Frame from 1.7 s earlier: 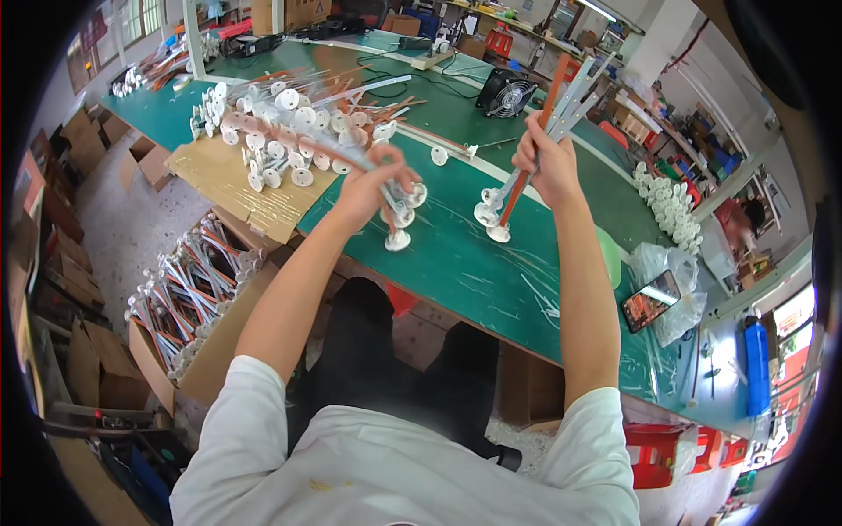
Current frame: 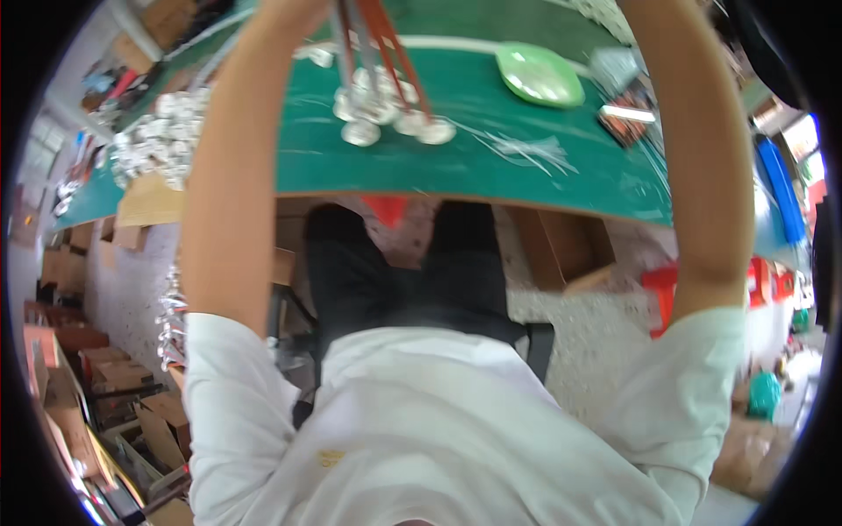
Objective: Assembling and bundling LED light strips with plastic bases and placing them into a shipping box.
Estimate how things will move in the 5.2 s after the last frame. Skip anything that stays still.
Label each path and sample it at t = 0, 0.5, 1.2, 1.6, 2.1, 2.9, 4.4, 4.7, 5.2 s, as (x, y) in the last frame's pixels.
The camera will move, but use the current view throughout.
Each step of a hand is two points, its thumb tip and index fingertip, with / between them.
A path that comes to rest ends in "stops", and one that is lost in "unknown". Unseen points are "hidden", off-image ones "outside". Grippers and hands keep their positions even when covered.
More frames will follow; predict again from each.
bundle of LED strips with white bases: (368, 59) (380, 113) (476, 275) (482, 268) (453, 255) (447, 239) (460, 254) (444, 253) (439, 253)
left hand: outside (451, 1)/outside (473, 340)/(476, 285) (461, 325)/(474, 317) (434, 298)/(465, 305) (434, 276)/(456, 309) (454, 283)/(474, 267) (442, 276)/(465, 275) (445, 292)/(444, 291)

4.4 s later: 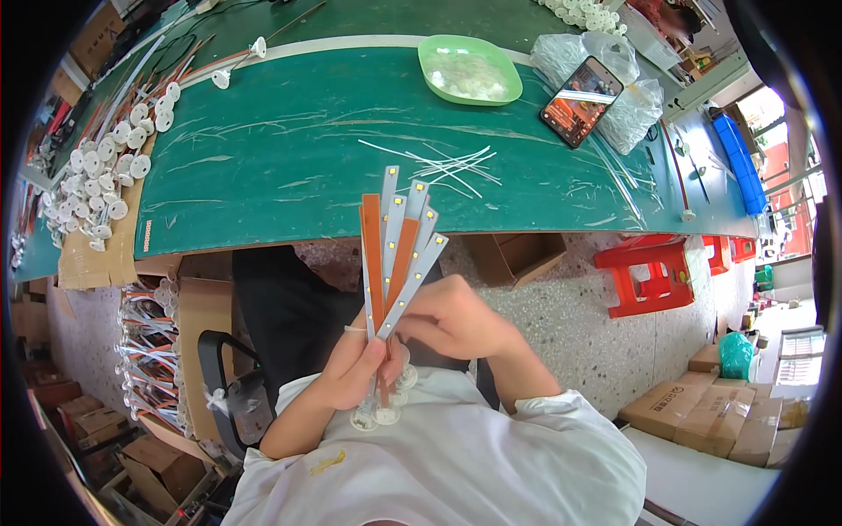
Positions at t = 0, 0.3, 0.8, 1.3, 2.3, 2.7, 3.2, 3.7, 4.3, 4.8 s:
bundle of LED strips with white bases: (385, 300) (368, 299) (363, 297) (367, 296) (362, 280) (368, 275) (382, 285) (367, 291) (382, 289) (372, 288)
white twist tie: (362, 330) (354, 330) hidden hidden hidden (367, 316) (391, 310) (374, 320) (383, 322) (388, 325)
left hand: (380, 338)/(404, 309) (367, 328)/(396, 317) (377, 335)/(377, 332) (366, 342)/(372, 339) (370, 323)/(380, 286) (364, 325)/(380, 282) (378, 317)/(388, 327) (368, 319)/(383, 316) (377, 311)/(392, 314) (370, 316)/(383, 316)
right hand: (405, 320)/(394, 316) (396, 324)/(389, 317) (374, 356)/(354, 334) (372, 351)/(372, 338) (380, 340)/(363, 327) (381, 311)/(378, 311) (395, 312)/(395, 313) (375, 343)/(376, 336) (418, 331)/(397, 310) (412, 334)/(410, 326)

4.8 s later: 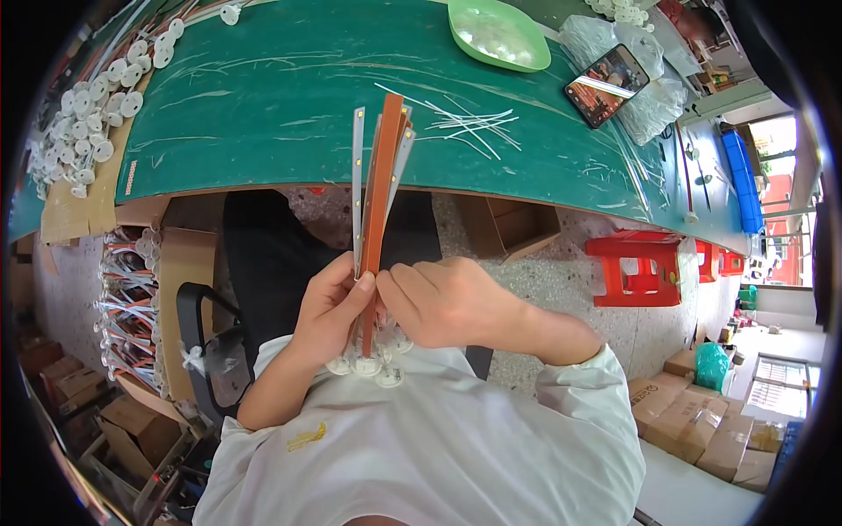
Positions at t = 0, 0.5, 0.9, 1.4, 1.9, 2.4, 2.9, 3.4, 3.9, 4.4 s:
bundle of LED strips with white bases: (372, 243) (385, 252) (404, 256) (404, 256) (412, 258) (407, 254) (395, 257) (370, 263) (72, 310) (96, 358)
white twist tie: (387, 285) (391, 288) (394, 291) (390, 287) (406, 283) (397, 287) (386, 284) (369, 296) hidden hidden
left hand: (368, 273)/(382, 275) (379, 278)/(388, 282) (400, 316)/(398, 289) (399, 318)/(398, 278) (402, 316)/(403, 281) (398, 318)/(398, 284) (393, 316)/(392, 280) (392, 297)/(389, 268) (54, 318)/(55, 283) (86, 342)/(88, 348)
right hand: (412, 298)/(412, 288) (395, 298)/(397, 294) (412, 285)/(404, 302) (414, 291)/(407, 281) (415, 287)/(410, 288) (409, 291)/(412, 283) (408, 295)/(405, 282) (392, 305)/(390, 291) (302, 213)/(287, 202) (304, 126)/(304, 113)

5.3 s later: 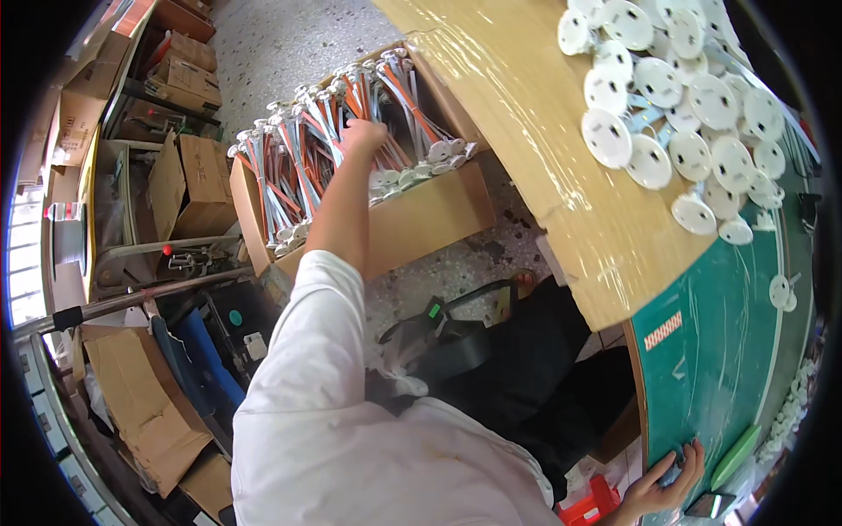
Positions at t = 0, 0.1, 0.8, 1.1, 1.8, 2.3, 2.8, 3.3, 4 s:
bundle of LED strips with white bases: hidden hidden (784, 247) (775, 229) (786, 287) hidden hidden hidden hidden
left hand: (375, 125)/(348, 126) (374, 121)/(350, 127) (341, 153)/(317, 140) (548, 175)/(553, 122) outside unknown
right hand: (680, 452)/(690, 445) (680, 453)/(690, 444) (805, 286)/(810, 284) (769, 211)/(768, 200) (775, 288)/(775, 285) unknown

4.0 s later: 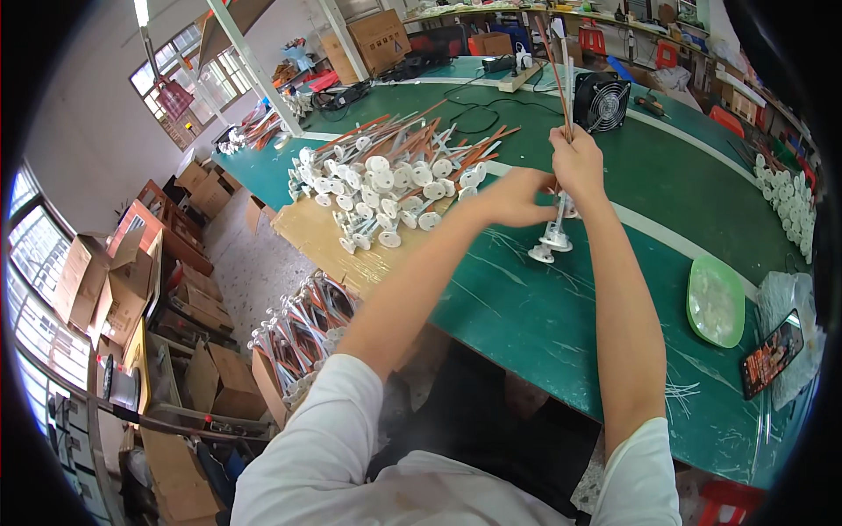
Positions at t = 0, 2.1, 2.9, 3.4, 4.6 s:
bundle of LED strips with white bases: (567, 145) (640, 161) (681, 214) (694, 223) (703, 217)
left hand: (551, 205)/(550, 192) (547, 235)/(540, 210) (554, 173)/(555, 179) (462, 128)/(463, 121) (420, 103)/(411, 112)
right hand: (555, 131)/(556, 137) (604, 104)/(602, 118) (642, 86)/(650, 109) (644, 84)/(658, 110) (651, 96)/(662, 131)

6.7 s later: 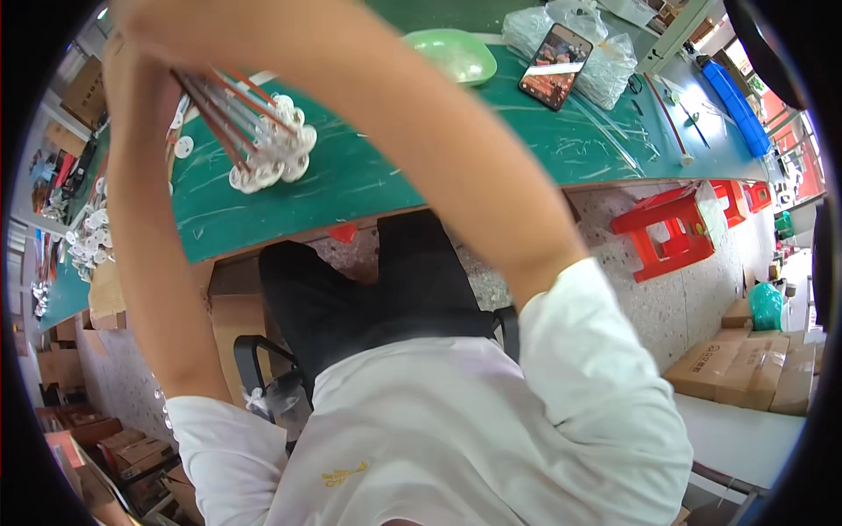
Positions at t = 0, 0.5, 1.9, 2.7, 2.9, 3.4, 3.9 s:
bundle of LED strips with white bases: (217, 105) (236, 247) (350, 260) (391, 268) (393, 268) (420, 269) (426, 269)
white twist tie: hidden hidden (452, 148) (458, 143) (464, 151) (398, 280) hidden
left hand: (162, 14)/(177, 10) (142, 209)/(208, 86) (351, 295)/(380, 311) (388, 297)/(410, 313) (393, 299)/(414, 309) (416, 300)/(408, 258) (425, 302)/(424, 298)

